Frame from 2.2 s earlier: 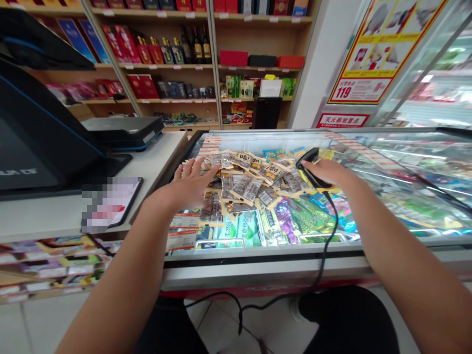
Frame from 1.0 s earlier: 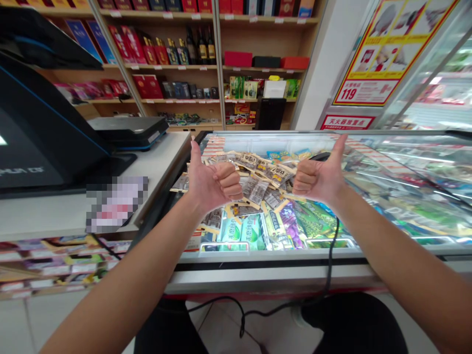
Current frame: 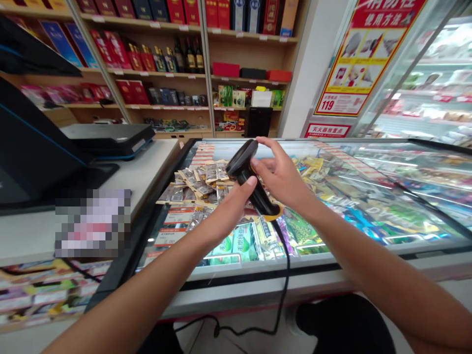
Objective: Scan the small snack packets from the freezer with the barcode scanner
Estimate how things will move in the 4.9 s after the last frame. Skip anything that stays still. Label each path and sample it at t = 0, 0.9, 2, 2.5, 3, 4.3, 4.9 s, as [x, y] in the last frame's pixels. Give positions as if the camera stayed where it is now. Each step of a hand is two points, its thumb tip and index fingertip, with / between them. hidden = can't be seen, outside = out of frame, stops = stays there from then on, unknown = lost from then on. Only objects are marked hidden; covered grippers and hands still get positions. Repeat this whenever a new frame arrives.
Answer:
black and yellow barcode scanner: [252, 181] [236, 184] [250, 200] [249, 200] [259, 207] stops
small tan-edged snack packet: hidden [278, 161] [309, 168] hidden hidden hidden hidden
small tan-edged snack packet: hidden hidden hidden [289, 181] [291, 166] [297, 165] [290, 161]
left hand: [258, 175]/[262, 177] [233, 170]/[246, 186] [253, 184]/[259, 200] [252, 183]/[259, 198] [263, 192]/[265, 213] [266, 188]/[266, 206] [266, 190]/[266, 210]
right hand: [253, 155]/[254, 140] [279, 149]/[273, 157] [304, 169]/[307, 160] [285, 186]/[289, 182] [282, 156]/[287, 156] [288, 153]/[293, 154] [282, 150]/[288, 152]

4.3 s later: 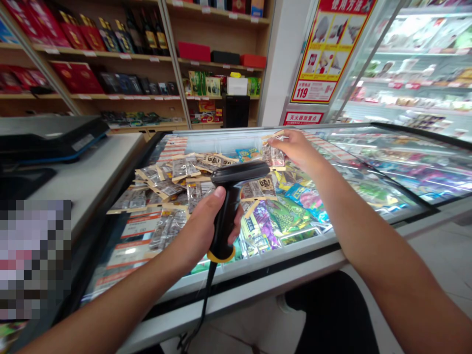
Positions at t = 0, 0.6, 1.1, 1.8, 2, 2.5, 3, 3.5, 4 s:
black and yellow barcode scanner: [229, 206] [232, 205] [233, 204] [230, 206] [224, 203] [229, 205] [241, 202] [238, 204] [233, 204]
small tan-edged snack packet: [274, 154] [266, 150] [266, 148] [295, 166] hidden hidden hidden hidden hidden
small tan-edged snack packet: hidden hidden hidden hidden [261, 165] [264, 157] [262, 154] [289, 155] hidden
left hand: [234, 183]/[241, 204] [236, 186]/[241, 208] [235, 188]/[241, 206] [235, 187]/[239, 210] [228, 183]/[232, 207] [235, 189]/[234, 208] [245, 201]/[240, 221] [243, 197]/[240, 217] [239, 190]/[238, 210]
right hand: [264, 141]/[270, 142] [257, 138]/[264, 140] [258, 138]/[265, 138] [293, 155]/[293, 156] [269, 155]/[269, 149] [263, 150]/[262, 138] [257, 139]/[258, 131] [282, 142]/[278, 137] [256, 175]/[256, 172]

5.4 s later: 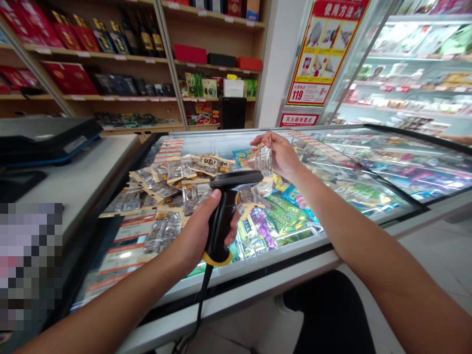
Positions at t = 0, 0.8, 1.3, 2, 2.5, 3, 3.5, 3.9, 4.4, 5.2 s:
black and yellow barcode scanner: [225, 211] [221, 208] [226, 213] [229, 215] [226, 213] [225, 212] [212, 201] [221, 209] [228, 208] [216, 204]
small tan-edged snack packet: [263, 160] [275, 159] hidden hidden hidden hidden hidden hidden hidden hidden
small tan-edged snack packet: hidden hidden [253, 186] [260, 170] [292, 159] [292, 166] [292, 166] hidden hidden hidden
small tan-edged snack packet: hidden hidden hidden hidden hidden hidden [244, 179] [251, 158] [253, 155] hidden
left hand: [231, 189]/[238, 207] [221, 186]/[232, 205] [233, 190]/[235, 215] [238, 193]/[236, 221] [235, 192]/[234, 215] [229, 190]/[232, 218] [210, 183]/[220, 197] [228, 185]/[230, 206] [234, 190]/[238, 207] [213, 184]/[227, 199]
right hand: [258, 142]/[269, 147] [271, 156]/[264, 157] [249, 183]/[250, 177] [256, 169]/[260, 168] [288, 146]/[295, 144] [277, 155]/[280, 153] [241, 187]/[235, 173] [249, 156]/[247, 155] [246, 155]/[249, 154] [245, 176]/[242, 170]

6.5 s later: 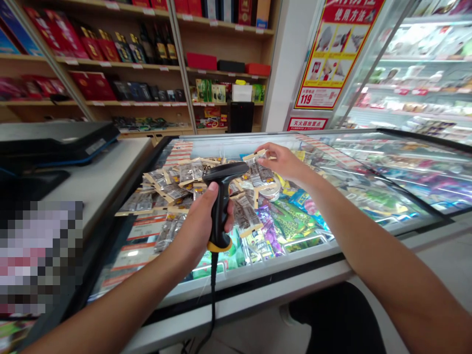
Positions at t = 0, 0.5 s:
small tan-edged snack packet: [259, 167] [296, 161]
right hand: [257, 160]/[255, 155] [292, 152]/[294, 143]

